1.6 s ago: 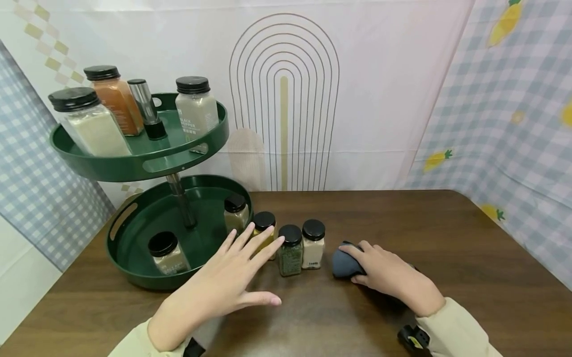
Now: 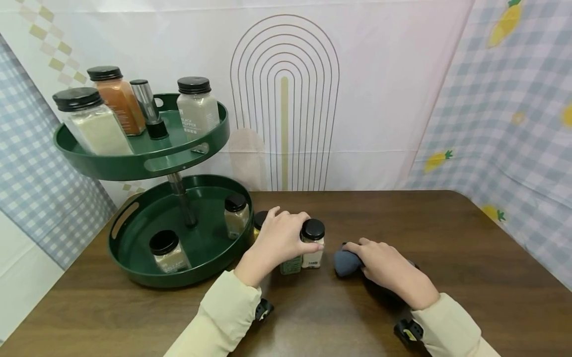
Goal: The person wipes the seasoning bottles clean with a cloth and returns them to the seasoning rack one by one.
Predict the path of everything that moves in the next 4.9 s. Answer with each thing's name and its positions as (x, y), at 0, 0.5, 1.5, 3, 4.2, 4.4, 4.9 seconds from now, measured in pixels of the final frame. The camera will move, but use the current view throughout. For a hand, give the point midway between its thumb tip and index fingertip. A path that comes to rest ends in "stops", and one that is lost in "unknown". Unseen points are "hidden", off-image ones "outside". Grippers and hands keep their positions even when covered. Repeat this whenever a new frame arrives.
beige seasoning bottle with black lid: (312, 246) (312, 242) (310, 282) (302, 277) (311, 273) stops
blue-gray cloth: (349, 263) (349, 262) (350, 261) (312, 258) (350, 236) (336, 241) (324, 253)
left hand: (317, 234) (318, 233) (323, 254) (316, 263) (322, 276) stops
right hand: (354, 257) (354, 257) (356, 254) (320, 255) (355, 235) (344, 238) (333, 250)

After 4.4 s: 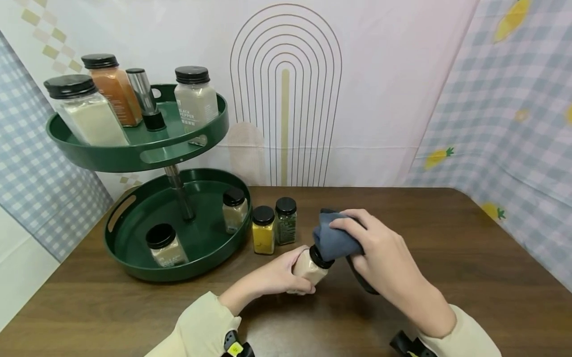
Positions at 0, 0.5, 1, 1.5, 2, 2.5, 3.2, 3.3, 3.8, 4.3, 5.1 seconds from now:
blue-gray cloth: (336, 237) (324, 249) (336, 243) (343, 245) (329, 240) (326, 245) (346, 234) (334, 235) (324, 245) (340, 246) (329, 251)
right hand: (344, 234) (333, 246) (340, 240) (351, 244) (337, 238) (332, 245) (348, 233) (337, 234) (329, 244) (344, 243) (333, 252)

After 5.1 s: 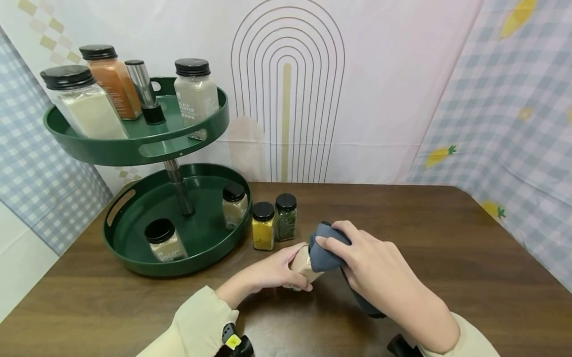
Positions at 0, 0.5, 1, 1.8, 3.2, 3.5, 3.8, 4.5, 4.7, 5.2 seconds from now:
blue-gray cloth: (329, 248) (343, 252) (328, 244) (332, 253) (333, 257) (339, 258) (349, 255) (332, 259) (338, 260) (344, 239)
right hand: (333, 249) (349, 253) (334, 244) (344, 256) (342, 261) (351, 258) (360, 254) (342, 262) (350, 260) (351, 242)

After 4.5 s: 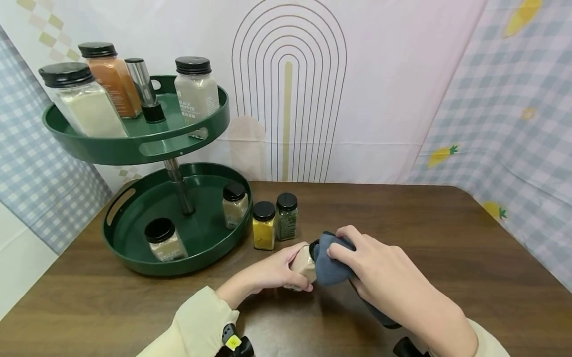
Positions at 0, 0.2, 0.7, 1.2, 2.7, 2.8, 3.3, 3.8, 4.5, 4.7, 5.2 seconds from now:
blue-gray cloth: (333, 260) (339, 261) (345, 239) (325, 243) (339, 247) (342, 248) (325, 253) (325, 249) (340, 244) (353, 243) (322, 249)
right hand: (344, 262) (352, 261) (352, 243) (332, 244) (350, 248) (352, 249) (333, 249) (331, 248) (344, 240) (357, 237) (330, 251)

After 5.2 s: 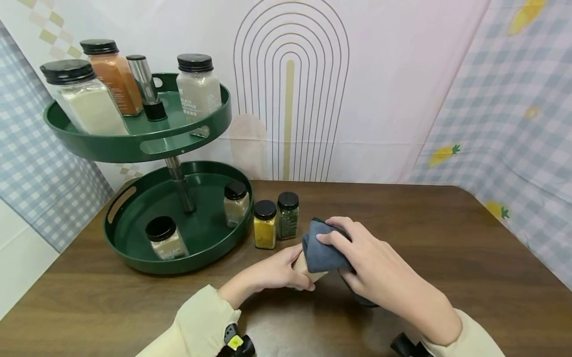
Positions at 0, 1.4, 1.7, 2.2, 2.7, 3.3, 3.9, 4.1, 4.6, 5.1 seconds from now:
blue-gray cloth: (324, 248) (329, 254) (333, 259) (342, 267) (354, 256) (329, 251) (343, 246) (354, 247) (323, 267) (338, 275)
right hand: (332, 250) (341, 250) (348, 259) (359, 264) (366, 251) (339, 248) (351, 246) (363, 243) (337, 265) (356, 269)

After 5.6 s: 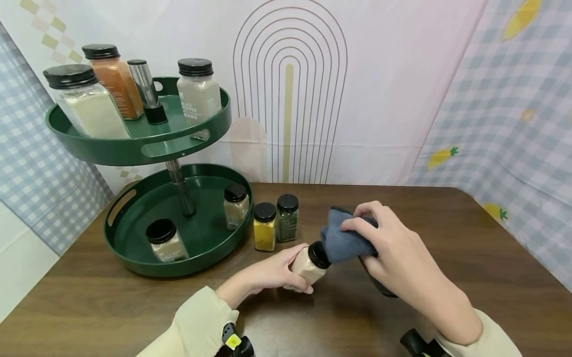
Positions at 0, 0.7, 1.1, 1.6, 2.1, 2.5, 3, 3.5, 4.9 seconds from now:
blue-gray cloth: (345, 237) (336, 254) (350, 256) (329, 244) (327, 248) (337, 261) (347, 244) (319, 258) (346, 279)
left hand: (317, 274) (317, 271) (316, 269) (311, 250) (315, 254) (313, 254) (312, 253) (314, 261) (310, 255)
right hand: (354, 240) (350, 252) (362, 251) (337, 244) (332, 249) (347, 259) (352, 243) (325, 257) (355, 273)

